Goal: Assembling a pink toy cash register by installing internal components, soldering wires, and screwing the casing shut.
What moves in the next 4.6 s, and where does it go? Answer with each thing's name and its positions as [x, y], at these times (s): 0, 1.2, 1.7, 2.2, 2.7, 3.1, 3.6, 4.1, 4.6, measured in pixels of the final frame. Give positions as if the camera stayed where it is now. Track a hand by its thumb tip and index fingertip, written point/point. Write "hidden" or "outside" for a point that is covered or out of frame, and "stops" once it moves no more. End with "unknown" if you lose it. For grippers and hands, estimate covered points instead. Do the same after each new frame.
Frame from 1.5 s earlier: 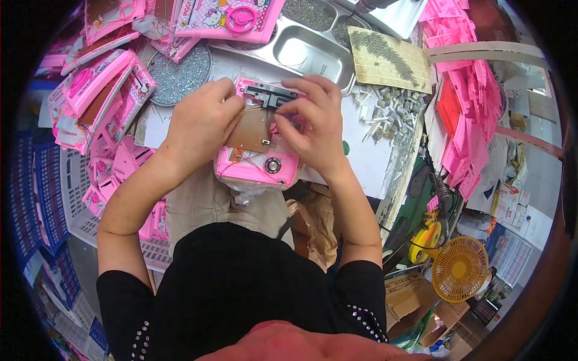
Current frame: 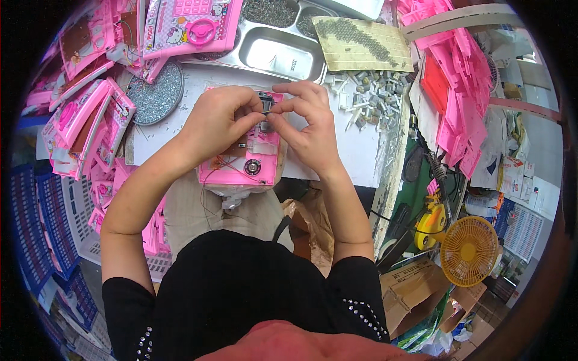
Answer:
black soldering iron: [443, 180] [444, 217] [344, 166] [325, 159] [325, 159] [332, 161] [337, 158] [330, 150] [326, 151]
left hand: [258, 117]/[254, 111] [261, 133]/[260, 127] [260, 133]/[259, 127] [260, 134]/[260, 127] [262, 132]/[259, 128] [262, 132]/[259, 128] [260, 131]/[261, 124] [263, 126]/[260, 122] [262, 126]/[259, 123]
right hand: [273, 121]/[276, 112] [446, 217]/[443, 216] [323, 180]/[336, 170] [299, 171]/[311, 160] [299, 171]/[311, 159] [309, 171]/[320, 159] [310, 168]/[323, 156] [298, 162]/[311, 150] [296, 163]/[308, 151]

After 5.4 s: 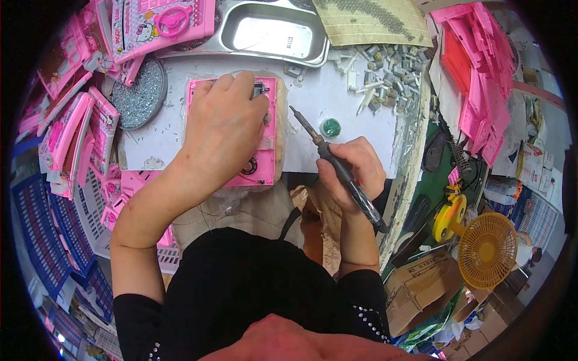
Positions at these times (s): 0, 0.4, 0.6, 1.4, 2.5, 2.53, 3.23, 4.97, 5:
black soldering iron: [340, 170] [346, 169] [353, 165] [316, 119] [281, 93] [281, 93] [316, 153] [300, 160] [301, 160]
left hand: [254, 117]/[253, 112] [242, 120]/[248, 108] [182, 121]/[194, 101] [227, 104]/[229, 97] [232, 100]/[233, 91] [232, 100]/[232, 92] [230, 115]/[225, 112] stops
right hand: [316, 159]/[333, 146] [324, 159]/[342, 145] [332, 154]/[350, 142] [279, 108]/[294, 84] [248, 90]/[257, 53] [248, 90]/[258, 54] [289, 144]/[303, 124] [279, 154]/[289, 139] [278, 153]/[288, 138]

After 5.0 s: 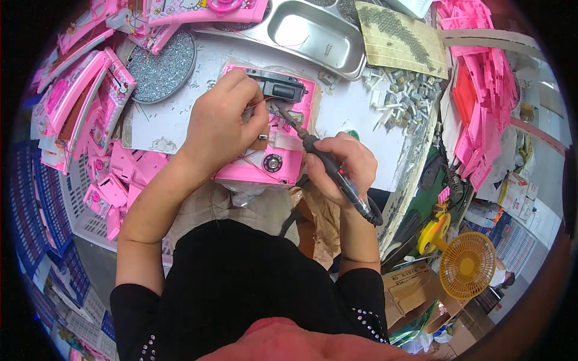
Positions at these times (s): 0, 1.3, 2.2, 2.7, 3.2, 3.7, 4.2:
black soldering iron: [329, 166] [330, 164] [333, 165] [327, 161] [328, 162] [345, 169] [373, 180]
left hand: [259, 107]/[254, 103] [258, 107]/[253, 103] [259, 107]/[254, 102] [259, 106]/[255, 102] [259, 102]/[254, 100] [258, 105]/[254, 100] [283, 136]/[287, 130]
right hand: [306, 155]/[320, 143] [308, 152]/[321, 141] [312, 154]/[325, 144] [305, 149]/[317, 137] [306, 150]/[320, 139] [328, 162]/[343, 149] [357, 170]/[374, 161]

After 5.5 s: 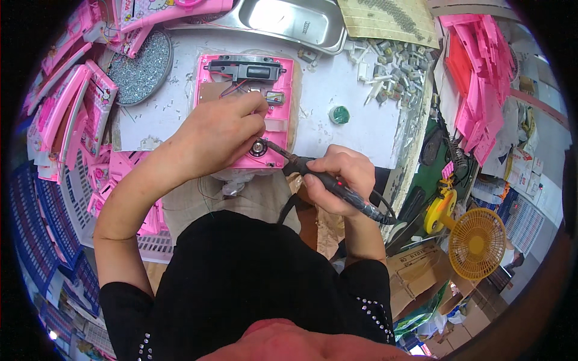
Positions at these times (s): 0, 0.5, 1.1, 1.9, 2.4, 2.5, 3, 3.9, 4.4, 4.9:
black soldering iron: [325, 180] [324, 181] [343, 185] [338, 184] [328, 181] [329, 181] [349, 187] [462, 186] [459, 167] [459, 167]
left hand: [253, 137]/[254, 129] [253, 137]/[255, 129] [253, 137]/[252, 130] [253, 141]/[252, 136] [248, 147]/[251, 140] [249, 148]/[252, 141] [248, 148]/[251, 142] [238, 135]/[245, 125] [234, 136]/[243, 126] [230, 137]/[246, 125]
right hand: [307, 176]/[312, 166] [309, 177]/[316, 167] [325, 182]/[334, 173] [320, 183]/[329, 172] [311, 180]/[317, 169] [310, 179]/[316, 168] [325, 181]/[334, 170] [461, 177]/[462, 174] [294, 162]/[299, 150] [260, 155]/[261, 147]

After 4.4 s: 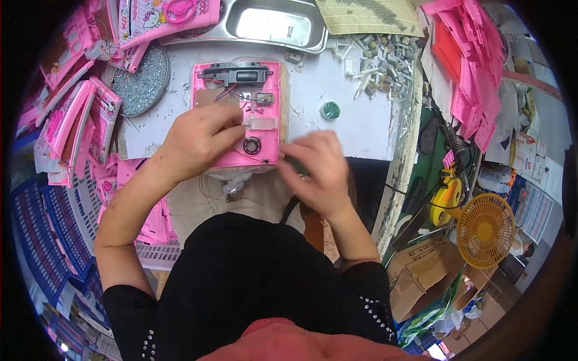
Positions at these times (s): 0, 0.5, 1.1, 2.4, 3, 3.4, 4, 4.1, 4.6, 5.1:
left hand: [231, 138]/[239, 128] [227, 139]/[241, 126] [248, 114]/[259, 94] [248, 126]/[268, 98] [248, 125]/[267, 101] [249, 121]/[264, 101] [247, 121]/[263, 101] [248, 121]/[263, 100] [250, 123]/[258, 105] [250, 121]/[262, 102]
right hand: [290, 159]/[293, 146] [257, 155]/[257, 146] [275, 104]/[284, 98] [283, 100]/[289, 97] [284, 102]/[287, 100] [282, 105]/[285, 99] [278, 109]/[282, 98] [278, 108]/[284, 99] [280, 109]/[282, 102] [285, 104]/[284, 96]

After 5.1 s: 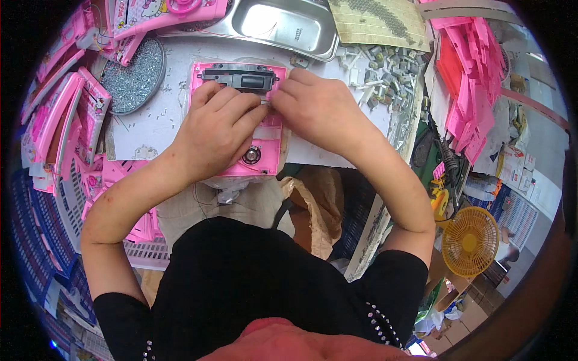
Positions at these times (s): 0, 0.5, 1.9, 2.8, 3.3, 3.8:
left hand: [248, 128]/[263, 109] [247, 128]/[267, 105] [247, 129]/[271, 104] [246, 130]/[273, 102] [248, 129]/[267, 105] [246, 127]/[260, 104]
right hand: [286, 111]/[286, 103] [281, 114]/[283, 106] [283, 109]/[288, 105] [286, 118]/[287, 108] [293, 120]/[292, 114] [287, 122]/[285, 107]

